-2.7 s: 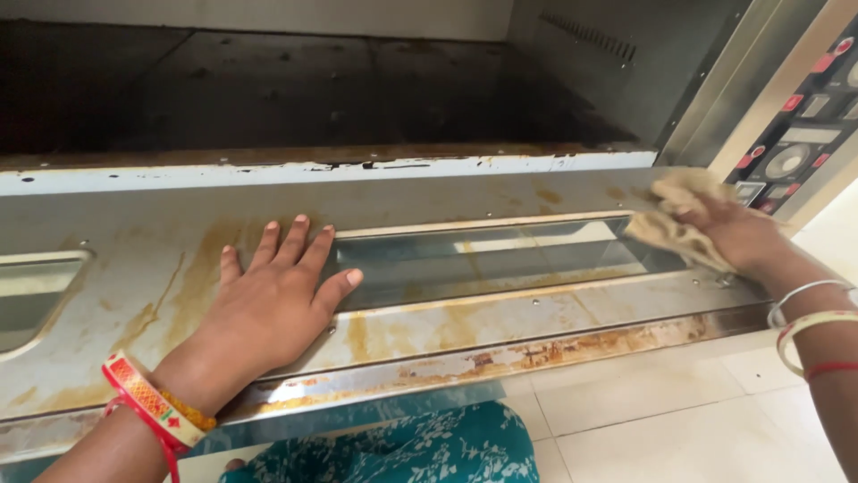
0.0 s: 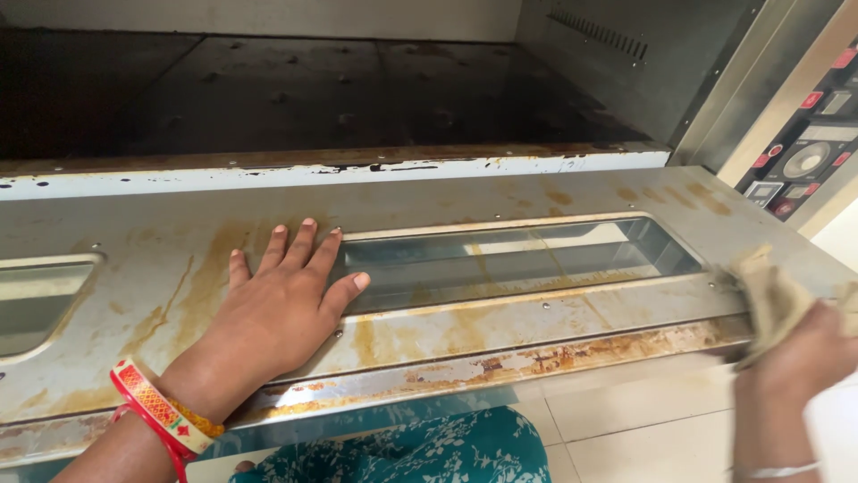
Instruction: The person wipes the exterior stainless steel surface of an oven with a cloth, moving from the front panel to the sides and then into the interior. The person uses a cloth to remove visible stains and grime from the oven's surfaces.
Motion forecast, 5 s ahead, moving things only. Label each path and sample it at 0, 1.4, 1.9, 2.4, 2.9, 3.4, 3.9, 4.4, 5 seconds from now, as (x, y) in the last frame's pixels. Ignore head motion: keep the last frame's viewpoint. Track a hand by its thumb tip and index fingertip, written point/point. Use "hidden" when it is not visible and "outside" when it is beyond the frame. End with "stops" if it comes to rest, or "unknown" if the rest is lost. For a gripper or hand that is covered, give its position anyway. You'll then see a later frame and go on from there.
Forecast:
beige cleaning cloth: (778, 303) hidden (692, 307) (675, 329) (765, 303) (578, 356) (776, 298) (491, 339) (643, 317)

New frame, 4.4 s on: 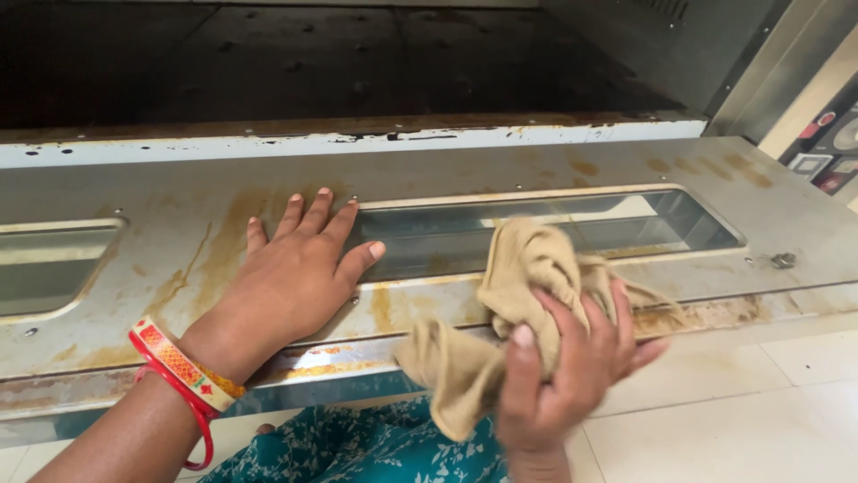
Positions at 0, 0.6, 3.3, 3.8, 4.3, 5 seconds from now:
beige cleaning cloth: (512, 311) (667, 296) (749, 289) (404, 362) (721, 305) (708, 303)
right hand: (539, 327)/(557, 294) (727, 302)/(713, 266) (754, 291)/(756, 287) (486, 307)/(477, 293) (737, 281)/(717, 283) (719, 345)/(710, 308)

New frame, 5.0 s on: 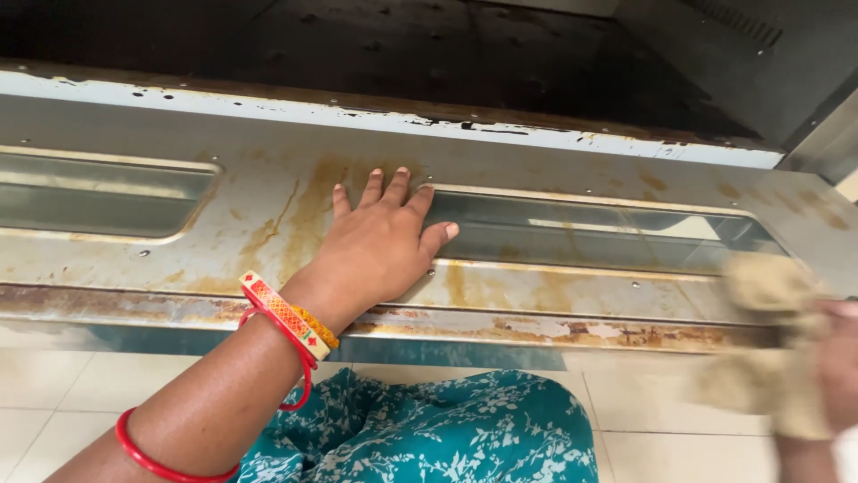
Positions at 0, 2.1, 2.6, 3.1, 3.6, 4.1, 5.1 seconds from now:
beige cleaning cloth: (770, 338) hidden (547, 325) (594, 331) (636, 336) (832, 358) (506, 241)
left hand: (447, 229)/(423, 184) (446, 236)/(423, 192) (442, 237)/(419, 190) (443, 240)/(422, 193) (443, 238)/(421, 192) (447, 237)/(425, 191) (216, 194)/(187, 154)

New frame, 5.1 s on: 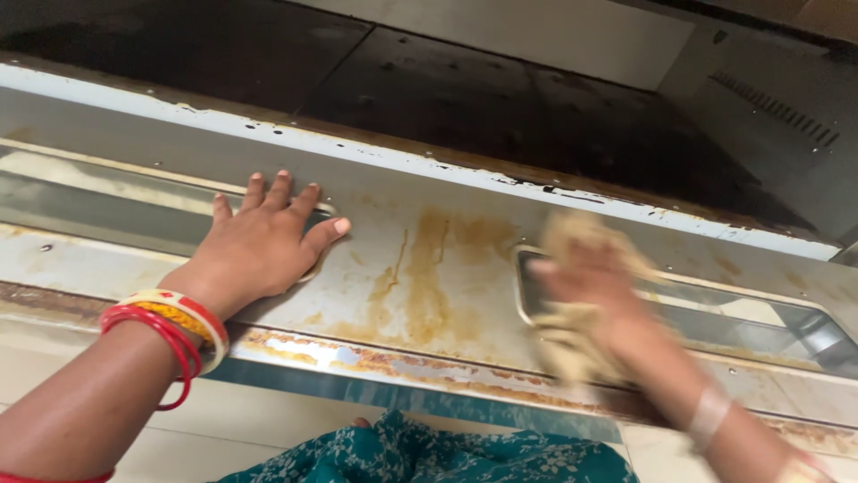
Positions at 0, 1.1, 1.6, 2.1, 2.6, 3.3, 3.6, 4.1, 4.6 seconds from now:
beige cleaning cloth: (579, 298) (348, 223) (631, 260) (300, 221) (618, 260) (254, 243) (264, 220) (204, 225) (163, 207)
left hand: (342, 226)/(312, 184) (306, 197)/(282, 165) (279, 187)/(255, 156) (242, 176)/(223, 152) (244, 184)/(217, 150) (205, 158)/(188, 134) (154, 155)/(130, 127) (135, 138)/(129, 128) (134, 141)/(136, 131)
right hand: (535, 269)/(564, 241) (315, 216)/(316, 195) (633, 268)/(631, 266) (286, 203)/(295, 187) (607, 260)/(613, 265) (237, 229)/(235, 188) (242, 216)/(247, 198) (170, 208)/(154, 188) (150, 181)/(142, 126)

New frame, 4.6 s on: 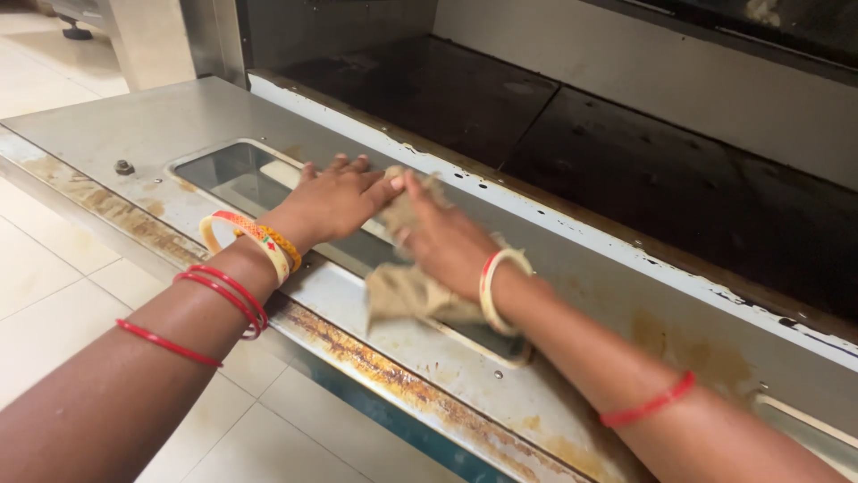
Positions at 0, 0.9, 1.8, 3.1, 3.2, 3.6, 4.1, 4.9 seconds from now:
beige cleaning cloth: (402, 258) (338, 293) (380, 242) (379, 235) (337, 207) (309, 272) (264, 216) (266, 266)
left hand: (396, 191)/(388, 176) (344, 158)/(331, 166) (276, 157)/(249, 135) (269, 156)/(248, 146) (270, 154)/(245, 141) (261, 150)/(255, 147) (257, 141)/(245, 147) (254, 135)/(255, 141)
right hand: (403, 233)/(406, 178) (326, 262)/(317, 224) (366, 226)/(357, 192) (356, 215)/(353, 183) (326, 189)/(330, 164) (283, 253)/(286, 219) (247, 194)/(240, 171) (241, 247)/(242, 207)

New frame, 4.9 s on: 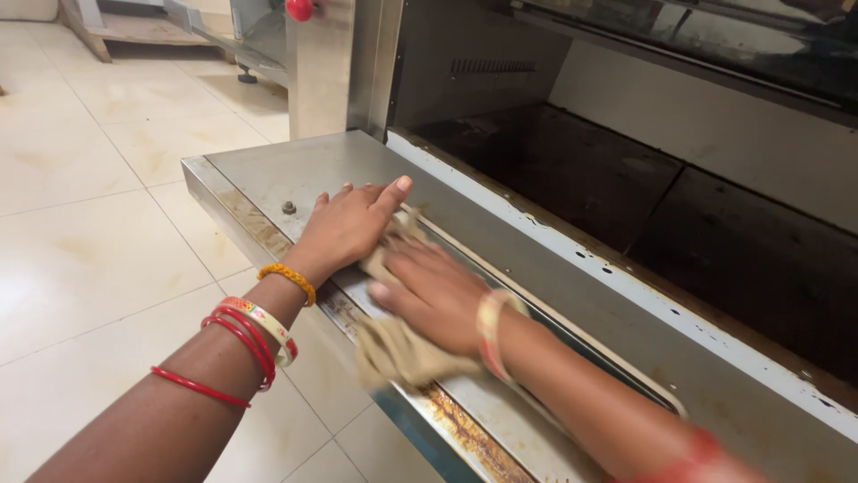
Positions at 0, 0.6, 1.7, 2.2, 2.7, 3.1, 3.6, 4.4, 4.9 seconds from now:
beige cleaning cloth: (395, 311) (376, 288) (474, 269) (493, 328) (404, 310) (485, 270) (530, 351) (543, 312) (492, 372)
left hand: (404, 188)/(394, 189) (400, 192)/(393, 185) (410, 201)/(396, 193) (414, 207)/(395, 194) (411, 200)/(395, 192) (418, 215)/(394, 192) stops
right hand: (381, 291)/(380, 250) (368, 257)/(363, 236) (466, 248)/(477, 223) (475, 297)/(465, 260) (390, 283)/(391, 261) (475, 251)/(485, 224) (506, 331)/(487, 282) (530, 287)/(525, 248) (480, 342)/(458, 292)

